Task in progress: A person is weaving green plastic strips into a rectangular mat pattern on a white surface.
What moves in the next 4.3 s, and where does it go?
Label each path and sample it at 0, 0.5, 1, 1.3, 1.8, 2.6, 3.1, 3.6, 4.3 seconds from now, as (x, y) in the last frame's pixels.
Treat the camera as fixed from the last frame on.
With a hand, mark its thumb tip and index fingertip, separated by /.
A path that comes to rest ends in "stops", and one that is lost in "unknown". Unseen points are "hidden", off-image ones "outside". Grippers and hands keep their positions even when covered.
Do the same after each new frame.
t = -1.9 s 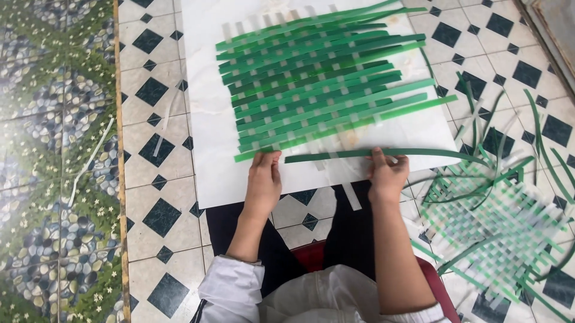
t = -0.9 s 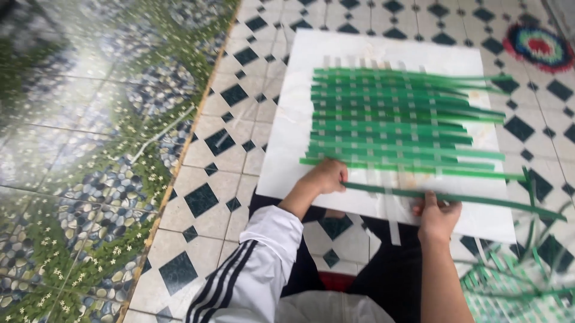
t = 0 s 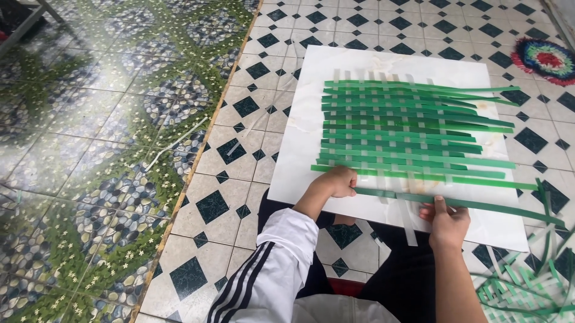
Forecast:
dark green plastic strip: (456, 203) (451, 198) (465, 196) (464, 196) (461, 196) (442, 194) (440, 194) (441, 191) (432, 189)
left hand: (353, 195)/(352, 189) (353, 178)/(351, 181) (336, 173)/(344, 168) (320, 177)/(322, 170) (339, 193)/(329, 173) (337, 193)/(336, 181) (335, 190)/(336, 184) stops
right hand: (440, 197)/(445, 203) (437, 193)/(445, 205) (431, 193)/(434, 200) (431, 192)/(433, 199) (423, 189)/(426, 199) (419, 192)/(418, 200) (419, 204)/(418, 191) (421, 201)/(414, 187) (432, 202)/(427, 202)

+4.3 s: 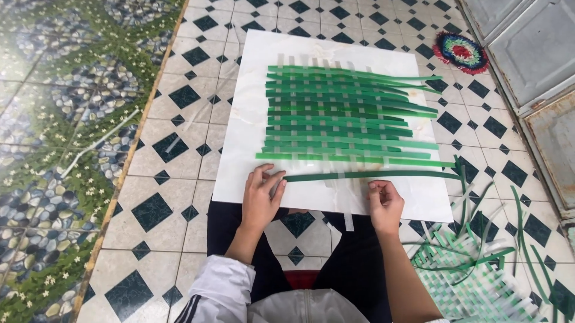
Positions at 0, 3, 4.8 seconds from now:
right hand: (374, 186)/(370, 186) outside outside

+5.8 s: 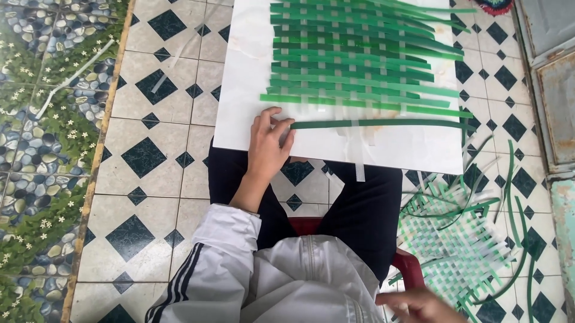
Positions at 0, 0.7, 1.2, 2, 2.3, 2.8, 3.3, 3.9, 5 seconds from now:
dark green plastic strip: (377, 122) (385, 121) (383, 121) (380, 117) (382, 122) (378, 115) (374, 111) (381, 112) (374, 110)
left hand: (293, 131)/(292, 123) (291, 128)/(287, 116) (286, 122)/(286, 118) (288, 117)/(285, 94) (286, 113)/(282, 98) (287, 109)/(288, 101) (284, 106)/(287, 99) (289, 114)/(288, 107) (275, 96)/(273, 84)
right hand: (401, 296)/(389, 290) (382, 127)/(384, 119) (378, 127)/(382, 121) (380, 131)/(378, 122) (387, 126)/(385, 119) (383, 124)/(381, 120) (375, 118)/(371, 112) (372, 121)/(370, 115) (387, 124)/(390, 116)

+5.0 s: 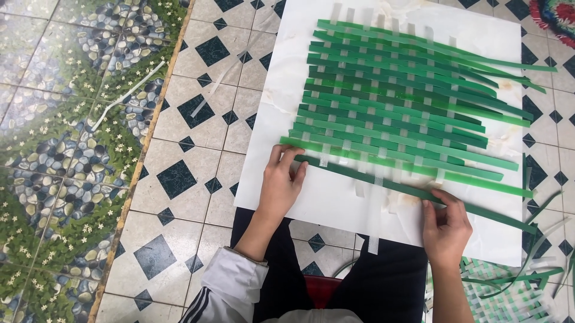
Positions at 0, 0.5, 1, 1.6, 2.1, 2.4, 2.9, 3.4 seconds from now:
dark green plastic strip: (415, 192) (424, 194) (418, 190) (420, 183) (418, 183) (422, 185) stops
left hand: (304, 164)/(303, 152) (329, 174)/(311, 134) (329, 178)/(330, 131) (328, 174)/(331, 139) (327, 180)/(332, 144) (322, 177)/(332, 143) (325, 174)/(332, 144) (331, 176)/(335, 142)
right hand: (429, 202)/(434, 194) (430, 203)/(430, 195) (416, 194)/(415, 190) (413, 187)/(414, 182) (411, 188)/(416, 182) (413, 190)/(416, 181) (413, 190)/(416, 177) (415, 190)/(419, 177)

